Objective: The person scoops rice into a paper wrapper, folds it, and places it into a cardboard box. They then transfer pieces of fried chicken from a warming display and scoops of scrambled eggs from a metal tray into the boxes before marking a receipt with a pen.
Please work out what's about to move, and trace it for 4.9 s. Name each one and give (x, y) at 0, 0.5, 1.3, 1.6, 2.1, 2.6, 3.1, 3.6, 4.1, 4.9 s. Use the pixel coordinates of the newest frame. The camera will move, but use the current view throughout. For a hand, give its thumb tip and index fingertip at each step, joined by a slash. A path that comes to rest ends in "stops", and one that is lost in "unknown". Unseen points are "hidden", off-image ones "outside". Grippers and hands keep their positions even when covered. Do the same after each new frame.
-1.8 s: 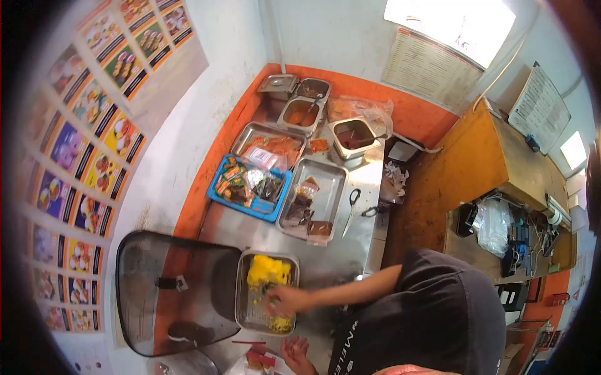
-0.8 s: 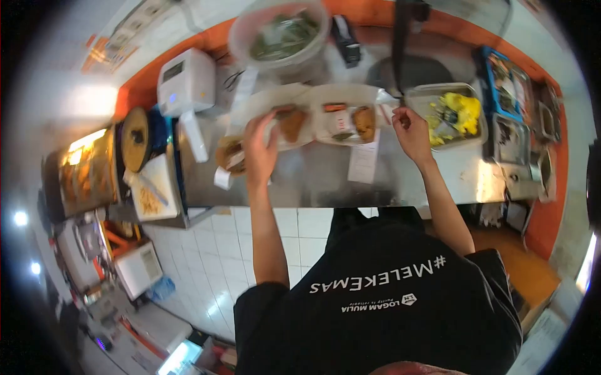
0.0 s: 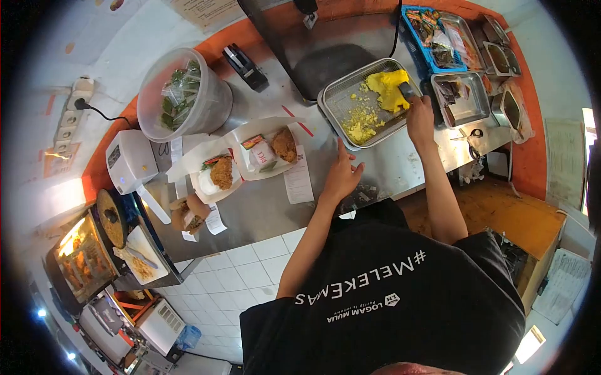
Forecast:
metal serving scoop: (407, 91) (389, 111) (357, 132) (372, 124) (309, 136) (274, 132) (366, 91) (373, 108) (379, 115) (356, 132)
portion of scrambled egg: hidden hidden hidden (362, 124) (309, 134) (273, 136) (278, 133) stops
left hand: (362, 166)/(340, 140) (361, 155)/(334, 135) (361, 158)/(332, 131) (361, 158)/(333, 132) (332, 188)/(327, 171) (302, 200)/(301, 188) (350, 167)/(330, 143) (354, 149)/(332, 128) stops
right hand: (412, 107)/(411, 100) (397, 115)/(395, 113) (372, 139)/(368, 133) (381, 120)/(378, 120) (326, 135)/(321, 133) (294, 145)/(290, 137) (380, 108)/(377, 102) (384, 118)/(380, 112) (391, 128)/(389, 122) (368, 143)/(361, 135)

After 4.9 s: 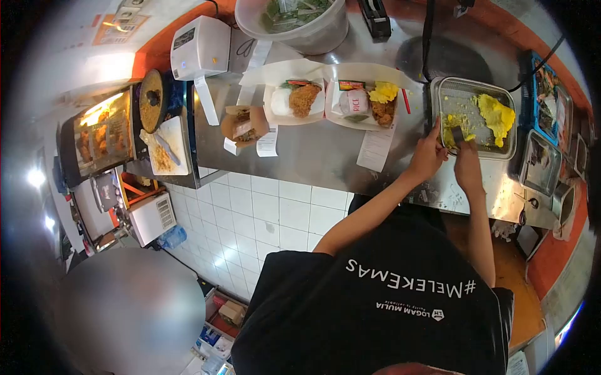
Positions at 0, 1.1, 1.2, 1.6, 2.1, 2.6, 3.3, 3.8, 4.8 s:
metal serving scoop: (457, 136) (451, 122) (407, 116) (315, 97) (390, 94) (472, 114) stops
red pen: (406, 101) (406, 101) (406, 101) (406, 101) (406, 100) (406, 99) (401, 152) (385, 154) (387, 158)
portion of scrambled egg: (454, 129) (440, 115) (397, 112) (320, 112) (321, 105) stops
left hand: (444, 153)/(435, 116) (403, 175)/(402, 151) (377, 176)/(377, 157) (281, 175)/(281, 162) (315, 157)/(314, 139) (356, 175)/(364, 162) (352, 179)/(362, 167) stops
right hand: (461, 152)/(459, 142) (463, 128)/(457, 123) (420, 124)/(414, 119) (327, 120)/(323, 110) (394, 119)/(393, 110) (410, 114)/(411, 105) (392, 164)/(396, 150) (377, 148)/(377, 145) (381, 161)/(381, 157)

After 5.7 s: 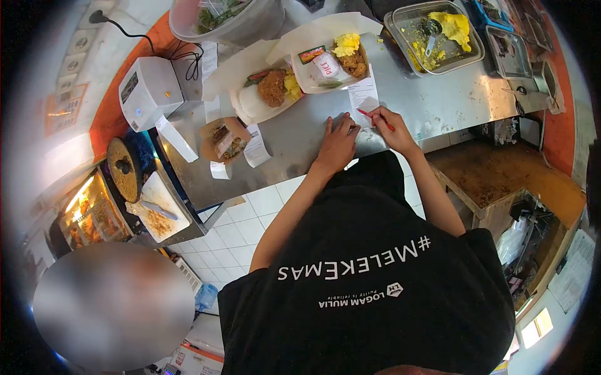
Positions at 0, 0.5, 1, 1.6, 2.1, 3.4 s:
red pen: (376, 119) (378, 132) (384, 91) hidden hidden hidden
cardboard meal box with wrapped rice and chicken: (330, 64) (330, 64) (330, 64) (348, 64) (352, 76) (355, 74)
left hand: (352, 144)/(358, 128) (351, 143)/(358, 128) (318, 112)/(303, 94) (341, 96)/(321, 65) (337, 88)/(324, 62) (342, 101)/(339, 72)
right hand: (377, 115)/(374, 114) (378, 127)/(376, 127) (387, 108)/(383, 82) (376, 84)/(368, 56) (381, 79)/(378, 58) (382, 96)/(369, 77)

